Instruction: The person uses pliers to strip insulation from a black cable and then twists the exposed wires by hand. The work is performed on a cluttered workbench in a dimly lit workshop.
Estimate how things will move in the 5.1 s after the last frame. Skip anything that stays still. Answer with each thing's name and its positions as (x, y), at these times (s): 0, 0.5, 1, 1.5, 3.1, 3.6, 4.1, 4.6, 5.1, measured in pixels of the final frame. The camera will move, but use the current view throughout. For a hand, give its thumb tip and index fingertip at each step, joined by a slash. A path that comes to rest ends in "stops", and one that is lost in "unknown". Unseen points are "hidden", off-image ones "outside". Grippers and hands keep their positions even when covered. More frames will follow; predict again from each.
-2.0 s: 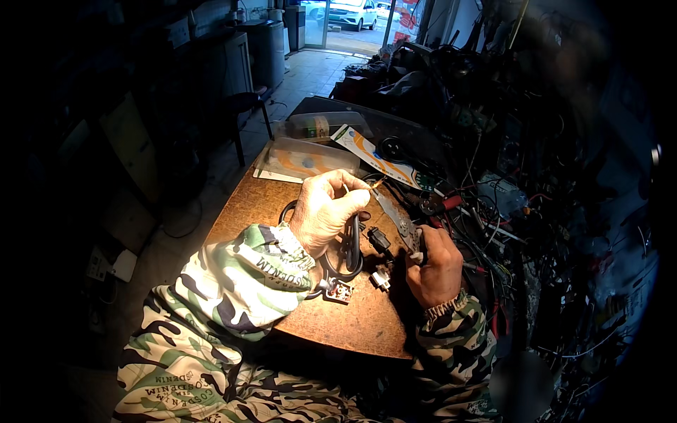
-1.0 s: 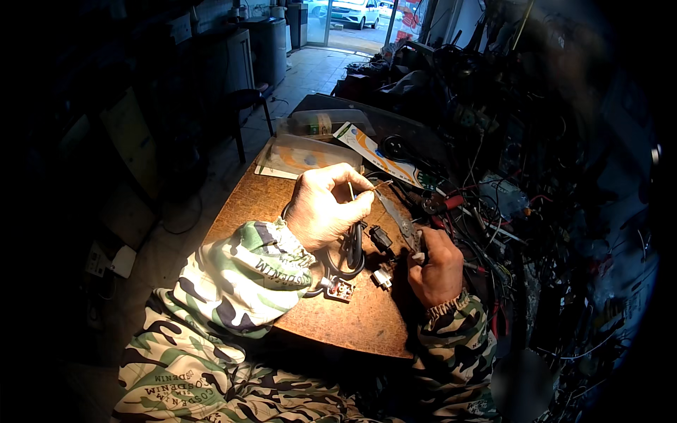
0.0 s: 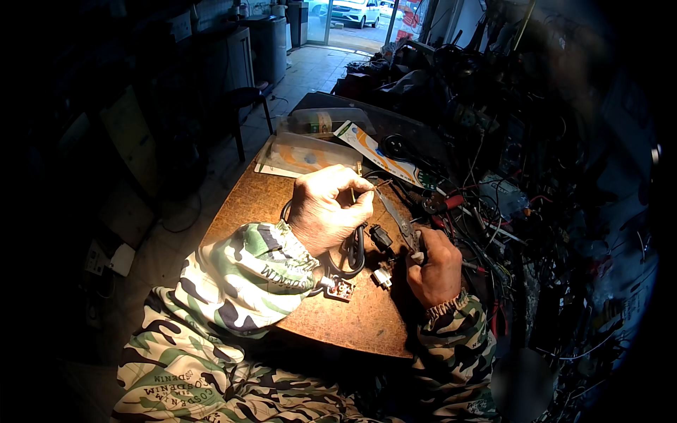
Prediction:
black cable with exposed wires: (358, 236) (359, 237) (363, 257) (357, 237) (359, 240) (359, 243) (359, 247) (360, 240) (359, 235)
left hand: (368, 194)/(366, 191) (366, 196)/(364, 193) (384, 216)/(383, 212) (366, 195)/(363, 191) (368, 201)/(365, 195) (367, 204)/(368, 199) (368, 206)/(368, 201) (374, 203)/(370, 197) (376, 203)/(374, 199)

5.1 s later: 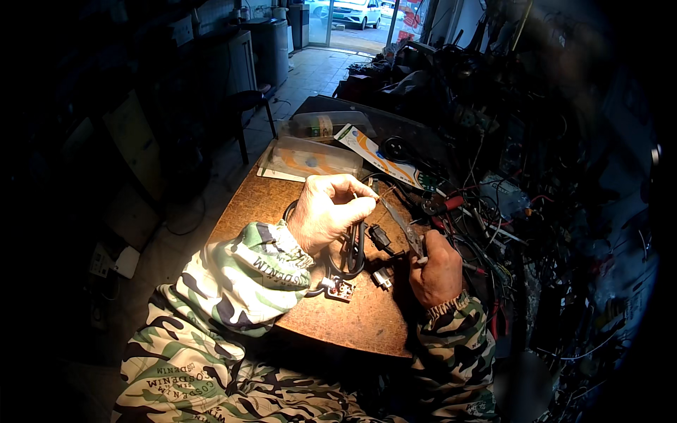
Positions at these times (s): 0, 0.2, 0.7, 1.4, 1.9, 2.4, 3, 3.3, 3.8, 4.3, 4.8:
metal wire-stripping pliers: (410, 236) (410, 236) (409, 235) (408, 235) (408, 235) (409, 231) (408, 230) (406, 229) (407, 218) (401, 223) (400, 230)
black cable with exposed wires: (358, 236) (357, 237) (358, 238) (361, 239) (359, 239) (359, 235) (372, 249) (374, 252) (367, 264) (366, 271) (371, 279)
left hand: (373, 204)/(372, 200) (374, 206)/(371, 203) (372, 204)/(369, 202) (373, 203)/(369, 202) (372, 203)/(370, 202) (373, 200)/(370, 196) (383, 223)/(384, 213) (381, 224)/(384, 214) (387, 239)/(389, 231) (385, 244)/(386, 239) (389, 248)/(395, 240)
right hand: (416, 258)/(427, 247) (415, 257)/(425, 247) (417, 256)/(424, 241) (414, 258)/(425, 247) (416, 260)/(425, 249) (418, 257)/(423, 235) (419, 256)/(427, 224) (420, 256)/(434, 215) (418, 251)/(432, 209) (404, 253)/(428, 212) (410, 258)/(425, 215)

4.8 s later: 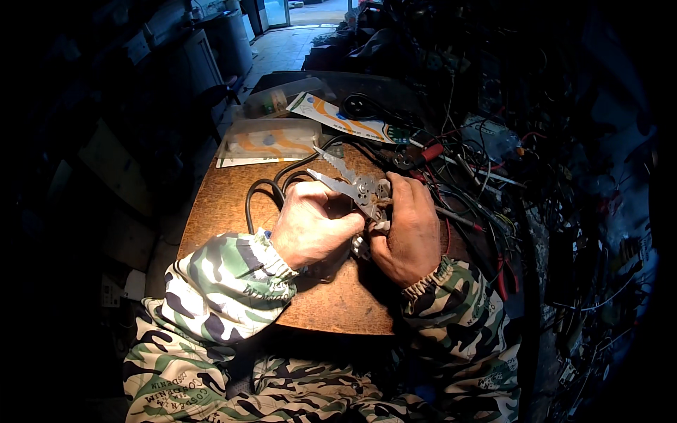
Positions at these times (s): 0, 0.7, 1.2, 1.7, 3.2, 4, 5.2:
metal wire-stripping pliers: (366, 194) (359, 196) (359, 197) (358, 197) (359, 198) (353, 193) (396, 158)
black cable with exposed wires: (344, 255) (340, 254) (340, 256) (340, 257) (341, 257) (340, 254) (332, 229)
left hand: (356, 217)/(363, 205) (357, 221)/(364, 212) (360, 221)/(366, 210) (360, 224)/(363, 215) (363, 221)/(370, 210) (360, 217)/(367, 206) (349, 195)/(347, 193)
right hand: (385, 222)/(391, 171) (374, 224)/(383, 181) (367, 225)/(379, 190) (365, 221)/(375, 194) (367, 217)/(382, 203) (365, 213)/(380, 200) (389, 196)/(391, 175)

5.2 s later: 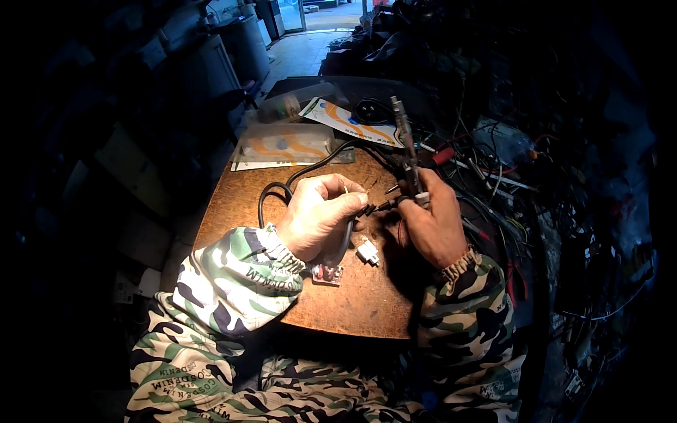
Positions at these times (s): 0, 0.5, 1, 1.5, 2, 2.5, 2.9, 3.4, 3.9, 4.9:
metal wire-stripping pliers: (411, 164) (442, 145) (429, 141) (433, 146) (387, 175) (378, 179) (377, 178) (363, 193) stops
black cable with exposed wires: (347, 232) (345, 221) (344, 222) (351, 224) (350, 226) (356, 237) (355, 239) (357, 241) (358, 242) (355, 247)
left hand: (364, 199)/(363, 197) (354, 184)/(355, 186) (354, 189)/(353, 196) (358, 193)/(357, 196) (355, 199)/(358, 195) (362, 210)/(365, 206) (362, 210)/(366, 206) (366, 217)/(371, 210) (369, 217)/(375, 207) (369, 217)/(377, 209)
right hand: (403, 201)/(407, 180) (410, 165)/(424, 169) (409, 184)/(422, 167) (414, 188)/(416, 174) (402, 217)/(417, 164) (391, 222)/(408, 168) (390, 221)/(406, 170) (381, 231)/(394, 181) (383, 231)/(393, 189) (392, 222)/(395, 195)

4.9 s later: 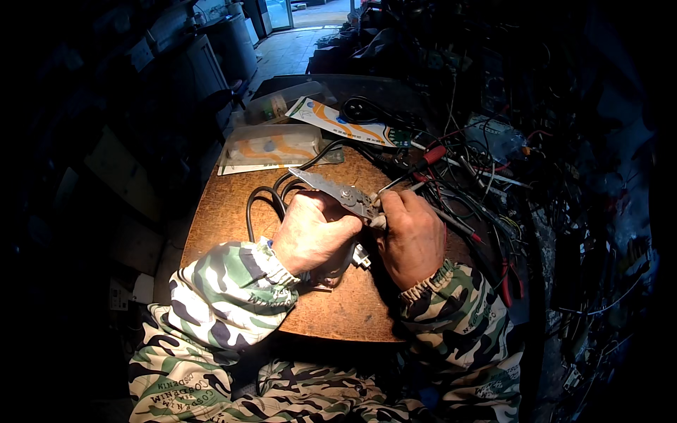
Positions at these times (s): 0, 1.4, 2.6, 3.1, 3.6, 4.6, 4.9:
metal wire-stripping pliers: (353, 200) (353, 201) (349, 201) (351, 204) (353, 203) (354, 196) (364, 189)
right hand: (384, 224)/(387, 197) (380, 216)/(388, 209) (371, 226)/(382, 207) (384, 214)/(387, 209) (371, 233)/(388, 209) (382, 225)/(390, 183) (388, 218)/(400, 175)

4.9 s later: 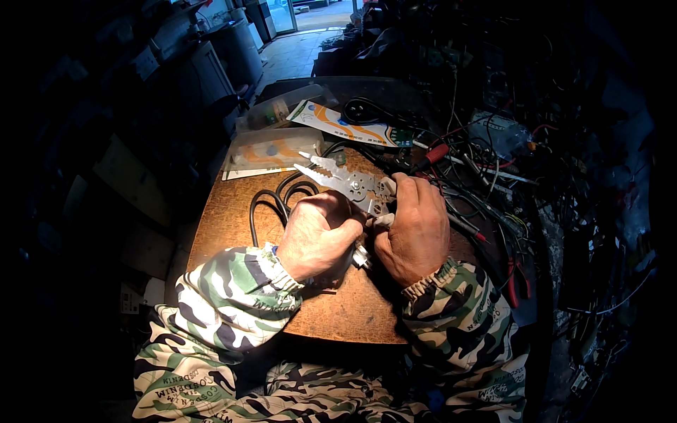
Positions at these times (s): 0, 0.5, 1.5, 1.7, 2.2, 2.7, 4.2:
metal wire-stripping pliers: (363, 191) (366, 192) outside hidden hidden hidden (417, 142)
black cable with exposed wires: (348, 255) (343, 245) (338, 247) (359, 245) (360, 241) (359, 243) (355, 238)
left hand: (356, 224)/(357, 219) (353, 213)/(353, 216) (360, 206)/(359, 202) (375, 207)/(373, 203) (375, 204)/(372, 199) (372, 207)/(371, 201) (367, 203)/(366, 195)
right hand: (388, 220)/(398, 175) (417, 193)/(417, 196) unknown

